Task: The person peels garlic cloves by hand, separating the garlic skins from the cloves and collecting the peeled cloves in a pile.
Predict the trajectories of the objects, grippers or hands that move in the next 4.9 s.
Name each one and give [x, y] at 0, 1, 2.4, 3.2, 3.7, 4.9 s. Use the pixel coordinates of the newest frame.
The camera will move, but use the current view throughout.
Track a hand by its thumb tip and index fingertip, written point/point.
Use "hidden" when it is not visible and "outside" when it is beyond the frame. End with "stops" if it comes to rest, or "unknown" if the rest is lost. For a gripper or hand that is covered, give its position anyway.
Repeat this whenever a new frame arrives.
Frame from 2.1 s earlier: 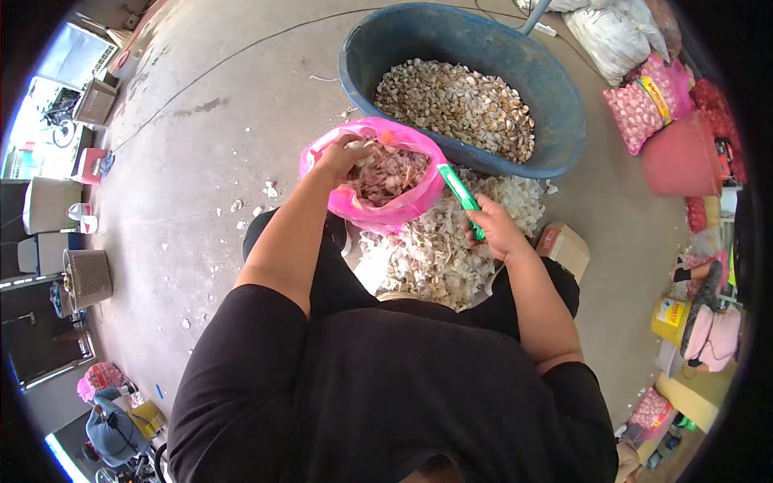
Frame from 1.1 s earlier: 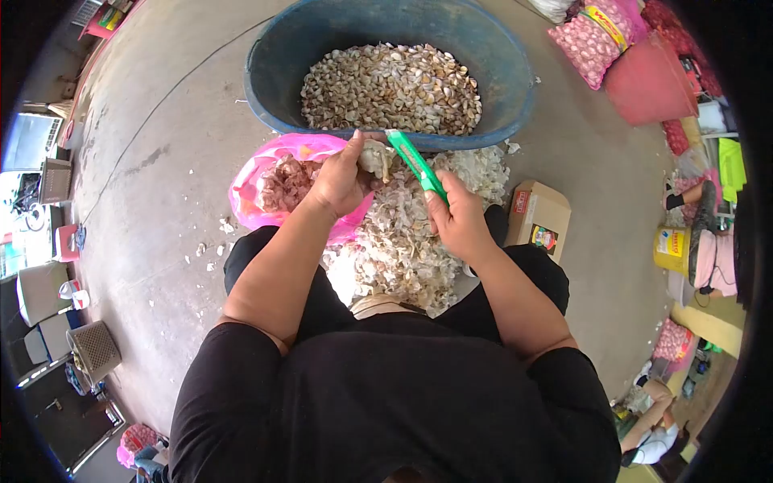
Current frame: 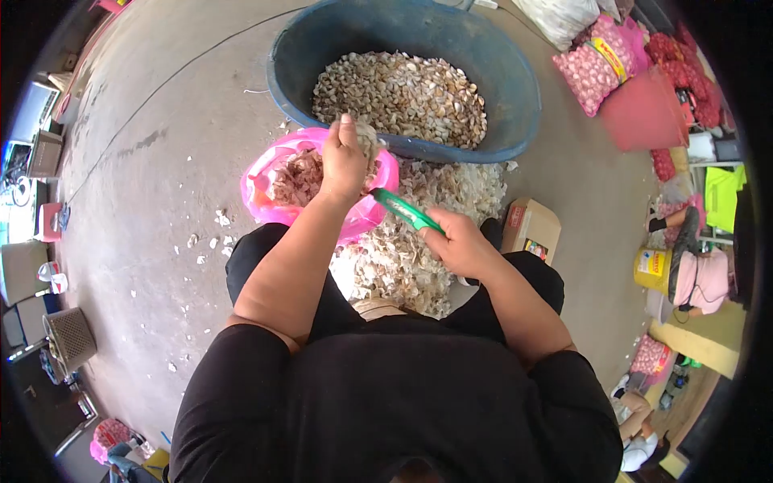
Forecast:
green utility knife: [407, 213] [327, 174] stops
garlic bulb: [364, 140] [432, 176] [455, 181] [456, 173] stops
left hand: [347, 116]/[366, 127] [433, 151]/[442, 171] [460, 178]/[459, 183] [452, 168]/[450, 167] [453, 169]/[457, 169] [457, 173]/[459, 164]
right hand: [425, 225]/[428, 223] [462, 202]/[462, 213] [464, 176]/[466, 180] [466, 171]/[469, 177] [473, 175]/[480, 181] [474, 163]/[476, 172]

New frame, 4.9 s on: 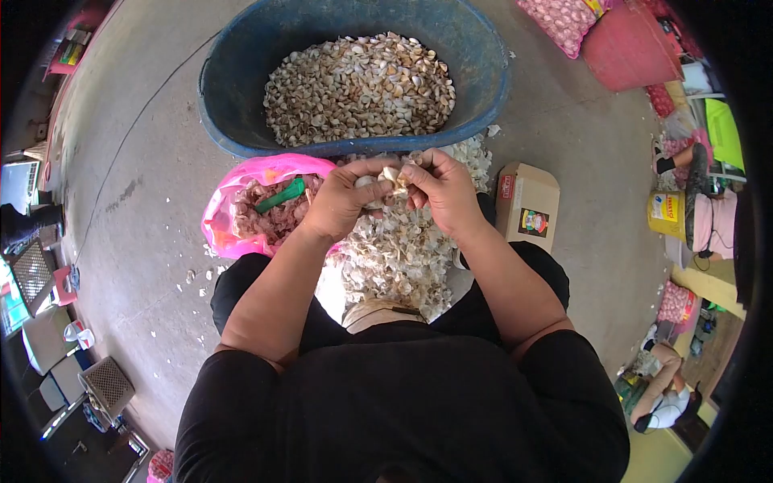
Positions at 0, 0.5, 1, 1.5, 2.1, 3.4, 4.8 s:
garlic bulb: [389, 180] [378, 187] [384, 185] [373, 173] [365, 179] [371, 165] [406, 163]
left hand: [389, 183]/[394, 169] [393, 195]/[387, 187] [400, 196]/[403, 170] [376, 169]/[379, 162] [367, 172]/[371, 159] [370, 156]/[366, 151] [377, 158]/[388, 167]
right hand: [408, 166]/[415, 174] [390, 184]/[398, 186] [393, 183]/[403, 184] [409, 181]/[410, 178] [438, 122]/[414, 131] [397, 199]/[409, 187] [419, 156]/[402, 159]

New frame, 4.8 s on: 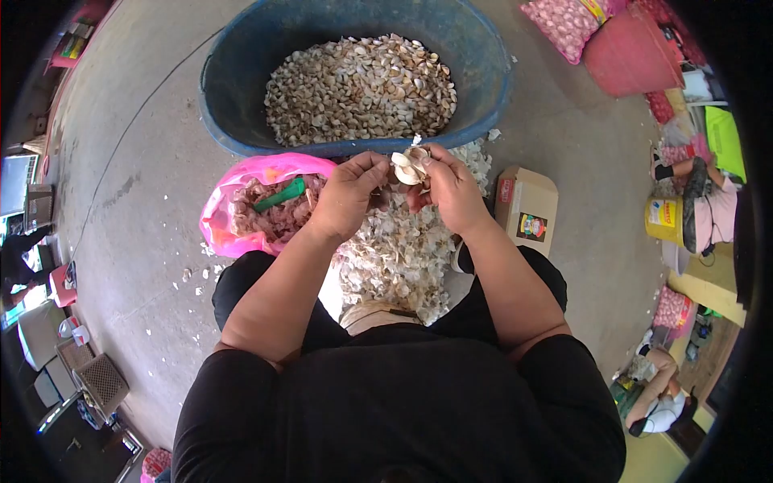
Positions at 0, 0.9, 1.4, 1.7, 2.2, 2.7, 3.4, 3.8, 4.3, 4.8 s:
garlic bulb: [409, 165] [408, 176] [402, 185] [408, 183] [414, 186] [410, 177] [406, 174] [411, 189] [413, 182] [403, 186]
left hand: [381, 160]/[391, 169] [410, 162]/[392, 159] [391, 170]/[386, 184] [375, 152]/[382, 178] [406, 186]/[404, 177] [402, 162]/[413, 183] [404, 166]/[402, 182] [394, 156]/[412, 184] [413, 185]/[413, 176] [421, 208]/[414, 178]
right hand: [423, 158]/[406, 161] [408, 179]/[401, 180] [392, 195]/[396, 184] [402, 188]/[396, 178] [417, 195]/[423, 180] [405, 187]/[419, 181] [399, 185]/[416, 196] [417, 177]/[416, 192] [414, 171]/[414, 192] [410, 175]/[412, 194]

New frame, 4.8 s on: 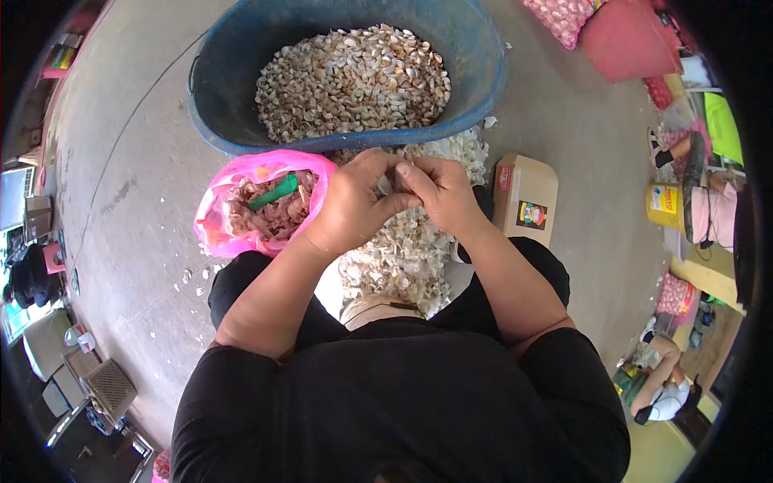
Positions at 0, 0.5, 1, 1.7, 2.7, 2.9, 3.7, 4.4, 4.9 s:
green utility knife: [274, 192] [274, 192] [274, 192] [274, 192] [274, 192] [274, 192] [290, 210] [263, 186] [242, 216]
garlic bulb: hidden hidden hidden hidden hidden hidden hidden [234, 217] [215, 204]
left hand: [412, 201]/[404, 171] [392, 167]/[397, 162] [386, 160]/[388, 174] [375, 150]/[373, 170] [375, 232]/[368, 204] [344, 271]/[340, 250] [230, 234]/[231, 232] [243, 213]/[243, 212] [194, 193]/[219, 191]
right hand: [399, 168]/[404, 188] [435, 134]/[420, 156] [387, 183]/[400, 189] [386, 193]/[415, 202] [401, 103]/[379, 113] [341, 46]/[347, 50] [297, 227]/[298, 211] [266, 204]/[266, 191] [248, 242]/[235, 210]

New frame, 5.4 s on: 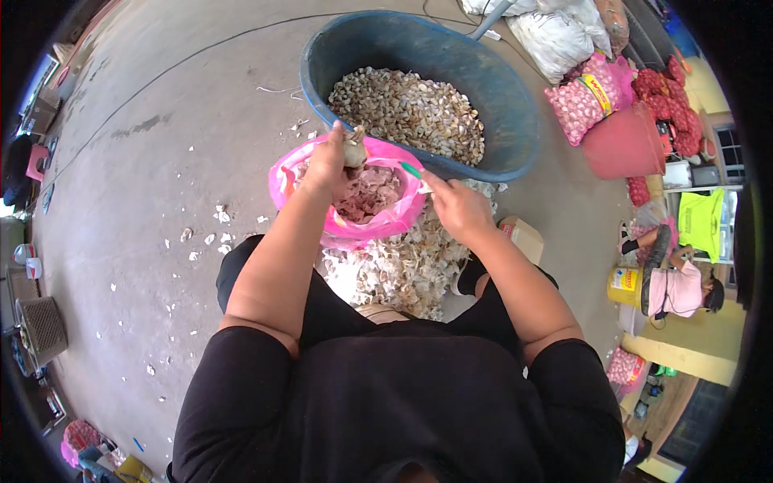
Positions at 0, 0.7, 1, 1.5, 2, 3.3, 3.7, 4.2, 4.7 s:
green utility knife: [418, 175] [425, 155] [399, 200] [433, 161] [401, 185] [363, 182] stops
garlic bulb: [353, 151] [368, 151] [367, 136] [358, 134] [338, 125] [467, 188] [472, 189] [497, 186] [481, 198]
left hand: [337, 124]/[359, 141] [364, 124]/[375, 141] [357, 116]/[373, 127] [343, 108]/[363, 115] [316, 104]/[340, 109] [469, 157]/[476, 187] [474, 166]/[466, 180] [502, 174]/[491, 184] [474, 172]/[480, 183]
right hand: [434, 198]/[420, 171] [449, 174]/[427, 147] [433, 213]/[413, 190] [455, 176]/[437, 148] [410, 195]/[401, 175] [479, 220]/[486, 226] [494, 184]/[484, 194] [507, 178]/[501, 183] [502, 178]/[487, 187]

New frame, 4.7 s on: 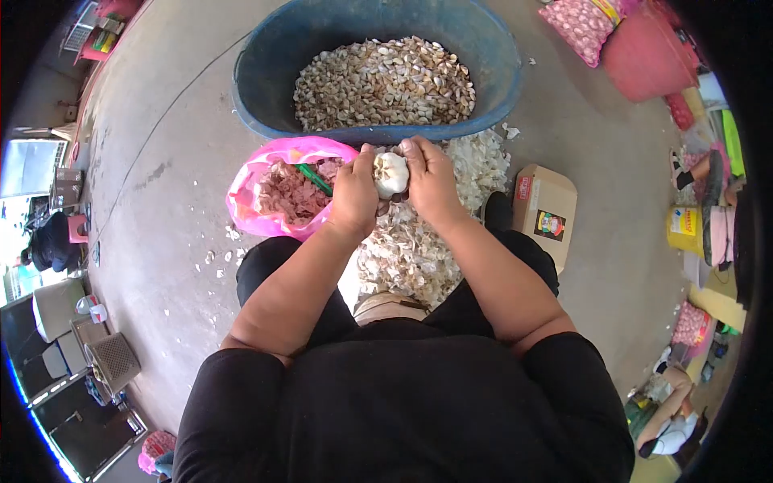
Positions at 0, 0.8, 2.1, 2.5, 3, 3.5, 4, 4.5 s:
garlic bulb: [390, 174] [375, 148] [402, 183] [399, 179] [395, 180] [393, 183] [375, 170] [327, 163]
left hand: [367, 146]/[387, 154] [349, 126]/[360, 142] [395, 163]/[390, 175] [386, 155]/[389, 164] [385, 158]/[389, 168] [377, 156]/[392, 162] [367, 141]/[381, 152] [319, 137]/[330, 147]
right hand: [408, 139]/[400, 156] [389, 142]/[384, 141] [404, 168]/[404, 177] [406, 156]/[406, 166] [393, 164]/[401, 168] [406, 158]/[401, 171] [402, 143]/[397, 159] [426, 115]/[424, 122]

